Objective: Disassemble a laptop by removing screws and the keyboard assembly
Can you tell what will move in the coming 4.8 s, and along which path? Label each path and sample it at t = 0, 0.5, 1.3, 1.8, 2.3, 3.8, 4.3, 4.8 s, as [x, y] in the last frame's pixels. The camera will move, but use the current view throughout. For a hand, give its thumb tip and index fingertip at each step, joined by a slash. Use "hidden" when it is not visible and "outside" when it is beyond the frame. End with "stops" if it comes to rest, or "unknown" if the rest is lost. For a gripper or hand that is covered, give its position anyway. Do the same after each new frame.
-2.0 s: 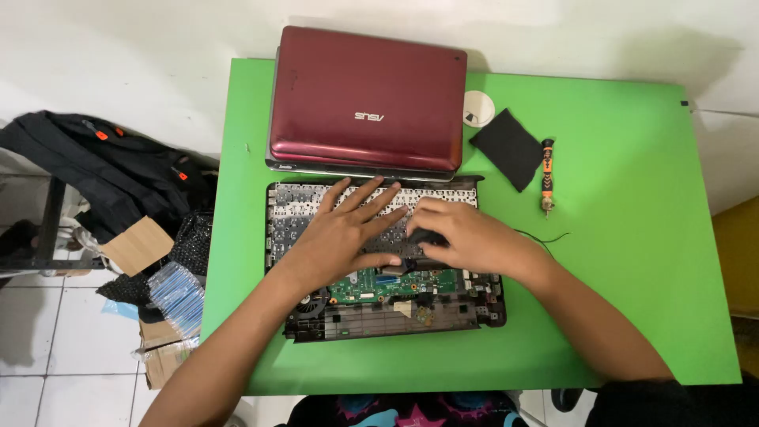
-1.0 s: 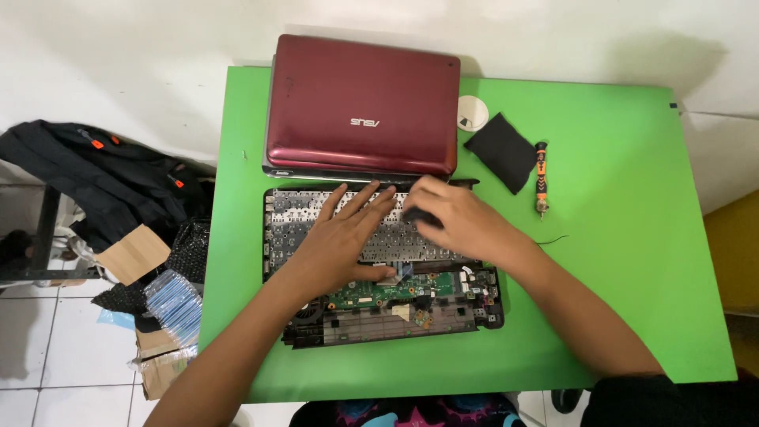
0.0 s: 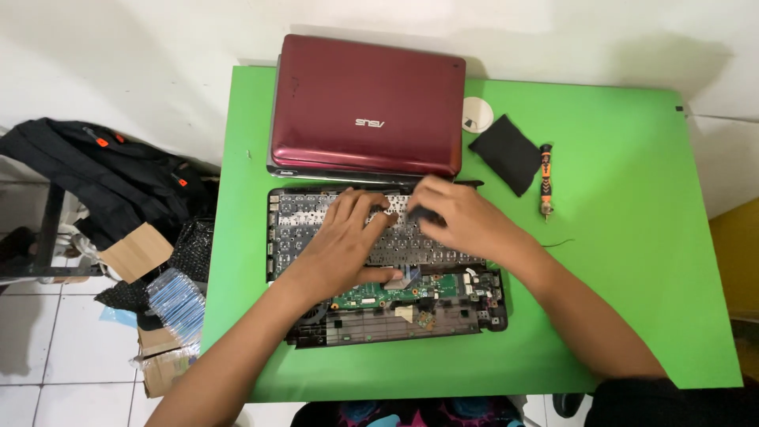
crumpled black wiping cloth: [426, 216] [427, 222] [417, 224] [418, 206] [411, 216] [410, 207] [405, 206] [415, 239]
left hand: [392, 276]/[386, 230] [393, 277]/[386, 229] [399, 277]/[389, 218] [399, 276]/[390, 204] [400, 275]/[391, 200] [372, 228]/[373, 212] [368, 231]/[371, 204] [366, 235]/[370, 197]
right hand: [423, 221]/[412, 210] [424, 231]/[411, 220] [412, 234]/[402, 224] [413, 217]/[405, 202] [406, 222]/[397, 210] [403, 216]/[390, 204] [401, 212]/[392, 201] [411, 250]/[385, 231]

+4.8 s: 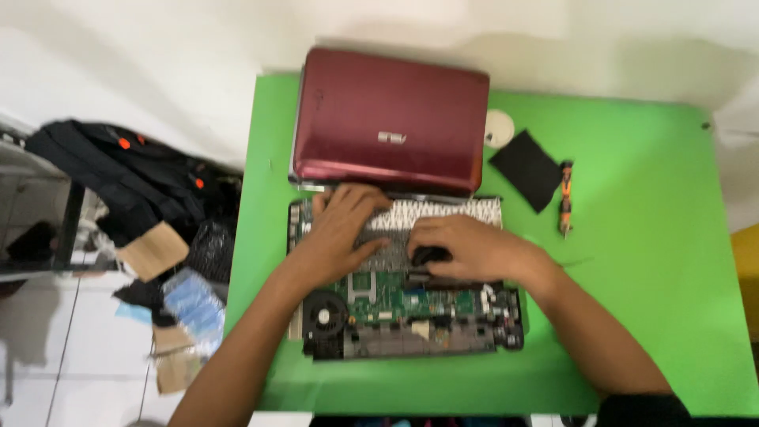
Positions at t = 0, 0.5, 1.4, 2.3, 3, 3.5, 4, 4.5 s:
crumpled black wiping cloth: [432, 254] [429, 260] [456, 222] [424, 265] [430, 211] [430, 211] [433, 217] [432, 230]
left hand: [383, 247]/[388, 210] [387, 239]/[389, 211] [379, 272]/[390, 218] [382, 274]/[387, 241] [385, 277]/[390, 242] [384, 278]/[391, 241] [385, 278]/[394, 241] [401, 282]/[404, 224]
right hand: [427, 264]/[402, 244] [428, 271]/[414, 258] [450, 232]/[444, 221] [423, 274]/[410, 261] [423, 218]/[423, 202] [422, 219]/[422, 202] [429, 225]/[426, 210] [429, 241]/[419, 230]

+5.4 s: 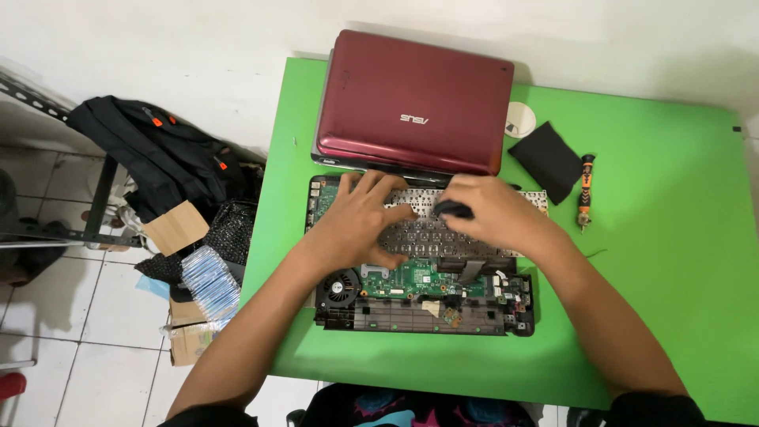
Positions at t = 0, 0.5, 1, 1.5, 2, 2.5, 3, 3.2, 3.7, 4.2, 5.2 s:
crumpled black wiping cloth: [453, 210] [454, 233] [445, 219] [423, 215] [376, 236] [375, 211] [371, 217] [376, 204] [374, 192] [381, 189] [374, 215]
left hand: [397, 261]/[407, 219] [386, 260]/[384, 204] [385, 260]/[386, 214] [377, 217]/[380, 185] [365, 208]/[374, 188] [367, 205]/[374, 187] [360, 196]/[372, 189] [354, 196]/[376, 157] [358, 214]/[370, 148] [354, 214]/[372, 147] [356, 212]/[370, 154]
right hand: [447, 219]/[442, 206] [444, 241]/[433, 235] [438, 229]/[430, 216] [419, 224]/[412, 215] [371, 244]/[364, 233] [375, 230]/[365, 220] [375, 217]/[363, 208] [377, 201]/[370, 194] [371, 195]/[367, 184] [377, 196]/[375, 183] [372, 220]/[368, 211]

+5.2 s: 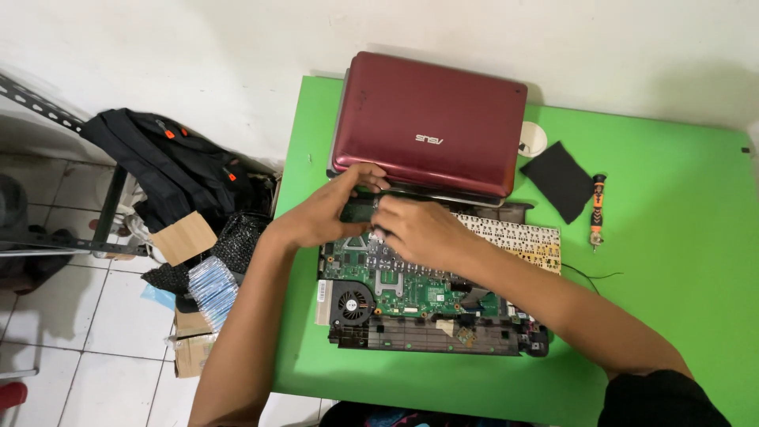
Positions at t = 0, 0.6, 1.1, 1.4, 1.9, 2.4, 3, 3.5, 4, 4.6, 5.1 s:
crumpled black wiping cloth: [387, 232] [386, 248] [395, 236] [397, 267] [416, 224] [425, 222] [418, 267] [430, 235] [433, 215] [427, 255] [428, 247]
left hand: [371, 230]/[385, 173] [372, 231]/[385, 182] [372, 230]/[384, 195] [371, 228]/[384, 195] [371, 230]/[381, 196] [371, 229]/[383, 196] [374, 229]/[389, 214] [391, 248]/[399, 199] [395, 244]/[397, 197] [393, 245]/[396, 198] [392, 229]/[399, 197]
right hand: [385, 237]/[381, 228] [389, 248]/[383, 244] [394, 238]/[389, 228] [399, 268]/[392, 263] [411, 221]/[405, 216] [420, 222]/[417, 216] [407, 268]/[401, 264] [419, 236]/[418, 231] [425, 215]/[424, 210] [414, 256]/[410, 253] [415, 248]/[411, 246]

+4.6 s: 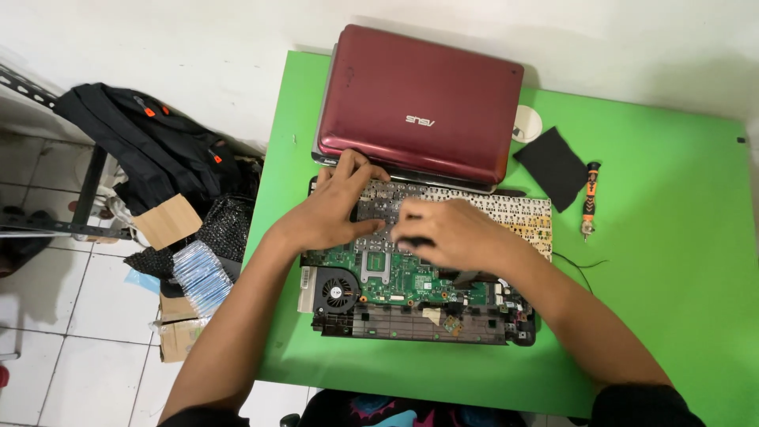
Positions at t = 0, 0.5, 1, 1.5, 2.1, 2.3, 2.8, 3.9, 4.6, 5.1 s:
laptop keyboard with black keys and silver back: [455, 225] [455, 226] [459, 226] [456, 227] [457, 230] [456, 230] [453, 229] [534, 136] [647, 161] [584, 214]
crumpled black wiping cloth: [416, 242] [417, 234] [418, 223] [425, 200] [421, 252] [430, 220] [441, 206] hidden hidden [407, 223]
left hand: [382, 232]/[385, 182] [381, 215]/[388, 182] [380, 219]/[386, 187] [386, 212]/[387, 187] [387, 212]/[387, 188] [388, 211]/[387, 188] [387, 211]/[390, 191] [448, 217]/[430, 124] [402, 184]/[407, 179] [429, 227]/[424, 221]
right hand: [402, 243]/[399, 240] [404, 236]/[400, 233] [406, 224]/[401, 219] [414, 201]/[415, 192] [415, 255]/[412, 253] [422, 228]/[423, 209] [437, 213]/[437, 202] [508, 186]/[518, 210] [679, 160]/[663, 165] [602, 191]/[592, 181]

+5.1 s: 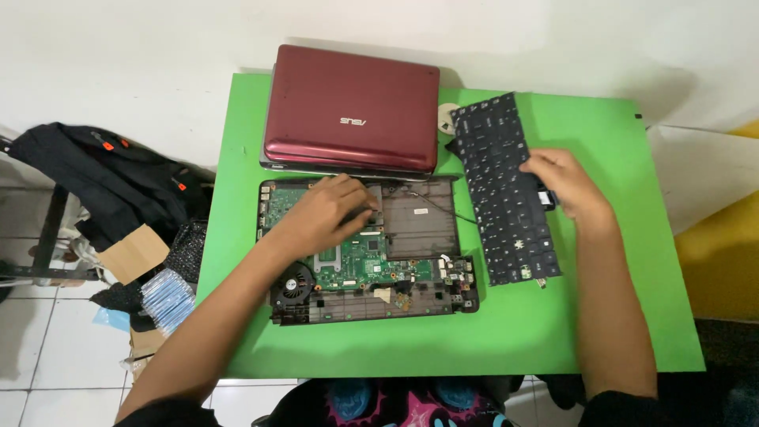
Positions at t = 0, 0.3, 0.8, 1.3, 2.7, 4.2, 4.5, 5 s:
laptop keyboard with black keys and silver back: [505, 190] [491, 215] stops
crumpled black wiping cloth: [352, 216] [349, 211] [333, 202] [436, 207] [450, 197] stops
orange and black screwdriver: [515, 178] [515, 178] [521, 177] [429, 184] [402, 225] [397, 236] stops
left hand: [371, 217]/[366, 212] [370, 210]/[368, 207] [355, 197]/[354, 195] [405, 218]/[410, 190] [379, 234]/[382, 215] [380, 259]/[405, 221] [387, 254]/[402, 223] [387, 254]/[397, 232]
right hand: [520, 169]/[511, 162] [516, 153]/[526, 185] [518, 175]/[525, 173] [436, 173]/[425, 178] [389, 227]/[384, 234] [380, 239]/[377, 221] [392, 235]/[408, 189] [386, 245]/[404, 215]

